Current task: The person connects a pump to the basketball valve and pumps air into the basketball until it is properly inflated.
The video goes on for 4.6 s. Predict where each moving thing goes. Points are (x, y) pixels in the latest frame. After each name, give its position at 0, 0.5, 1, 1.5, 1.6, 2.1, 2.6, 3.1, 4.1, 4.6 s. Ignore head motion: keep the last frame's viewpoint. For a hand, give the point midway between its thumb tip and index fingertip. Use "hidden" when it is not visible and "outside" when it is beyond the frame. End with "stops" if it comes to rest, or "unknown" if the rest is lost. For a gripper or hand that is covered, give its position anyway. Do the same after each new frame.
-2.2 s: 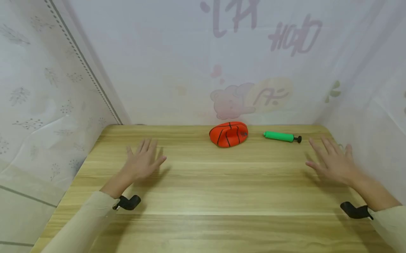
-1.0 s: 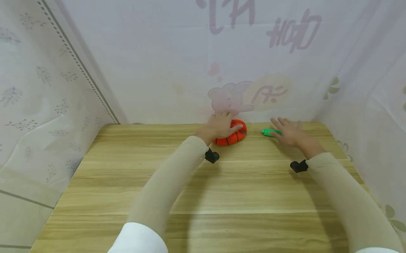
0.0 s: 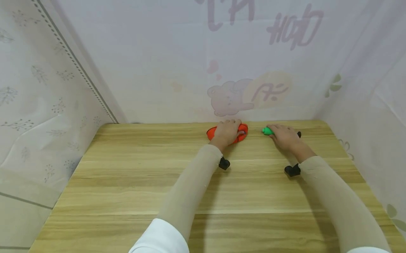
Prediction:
small orange deflated basketball: (227, 133) (226, 134) (216, 138) (216, 146) (216, 146) (217, 148) (214, 152) (210, 155) (213, 158) (213, 158)
green hand pump with black handle: (279, 133) (285, 132) (289, 137) (278, 149) (276, 149) (269, 150) (265, 153) (261, 155) stops
left hand: (237, 129) (233, 130) (221, 134) (219, 139) (219, 140) (220, 143) (219, 147) (221, 151) (221, 154) (221, 155)
right hand: (264, 130) (269, 130) (269, 135) (258, 146) (255, 146) (247, 148) (244, 150) (241, 153) (241, 156) (241, 157)

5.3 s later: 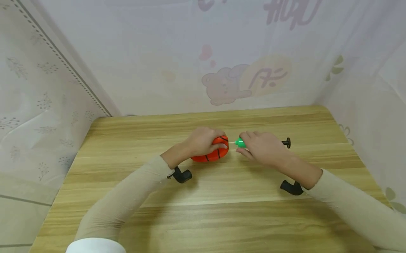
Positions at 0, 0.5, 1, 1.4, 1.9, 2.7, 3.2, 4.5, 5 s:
green hand pump with black handle: (259, 143) (255, 142) (254, 143) (252, 142) (253, 140) (253, 141) (255, 141) (252, 142) (250, 141)
right hand: (237, 145) (247, 146) (247, 146) (245, 146) (245, 145) (245, 143) (246, 142) (246, 137) (241, 138)

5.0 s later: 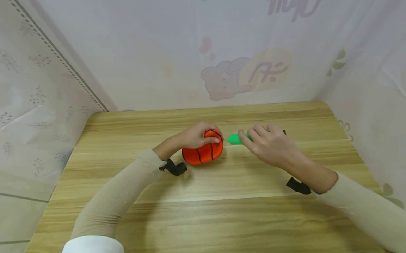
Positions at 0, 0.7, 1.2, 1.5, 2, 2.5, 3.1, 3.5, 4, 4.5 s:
small orange deflated basketball: (202, 148) (204, 146) (207, 148) (205, 151) (205, 151) (206, 152) (206, 151) (206, 148) (184, 126) (182, 128)
green hand pump with black handle: (250, 138) (250, 139) (251, 141) (250, 144) (250, 145) (250, 143) (244, 143) (244, 141) (225, 134) (218, 140)
left hand: (216, 142) (218, 142) (218, 147) (216, 149) (215, 145) (215, 146) (217, 147) (216, 143) (198, 127) (198, 131)
right hand: (241, 134) (242, 144) (241, 146) (241, 148) (240, 149) (240, 147) (234, 147) (237, 145) (239, 144) (229, 159)

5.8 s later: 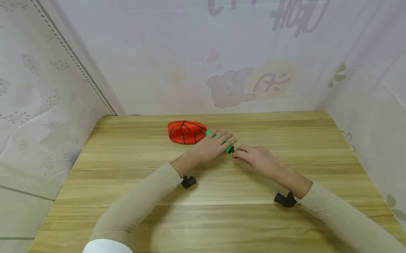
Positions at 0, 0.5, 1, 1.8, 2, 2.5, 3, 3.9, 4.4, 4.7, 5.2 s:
right hand: (231, 160) (233, 159) (238, 166) (254, 174) (247, 169) (238, 158) (247, 168) (241, 164) (240, 162) (254, 172) (252, 171)

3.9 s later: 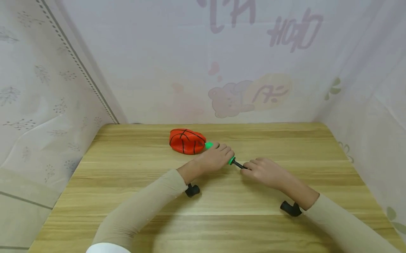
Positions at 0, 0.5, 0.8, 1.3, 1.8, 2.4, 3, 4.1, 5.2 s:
right hand: (240, 172) (239, 169) (253, 180) (251, 179) (236, 168) (259, 183) (238, 169) (256, 177) (256, 177)

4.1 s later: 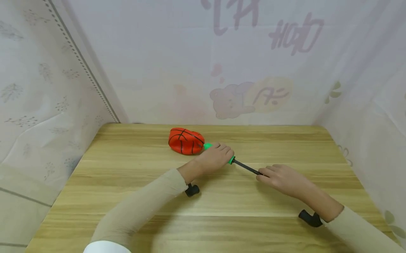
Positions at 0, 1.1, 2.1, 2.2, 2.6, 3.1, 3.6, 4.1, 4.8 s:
right hand: (256, 179) (256, 178) (236, 166) (237, 165) (254, 174) (251, 173) (235, 165) (257, 179) (233, 164)

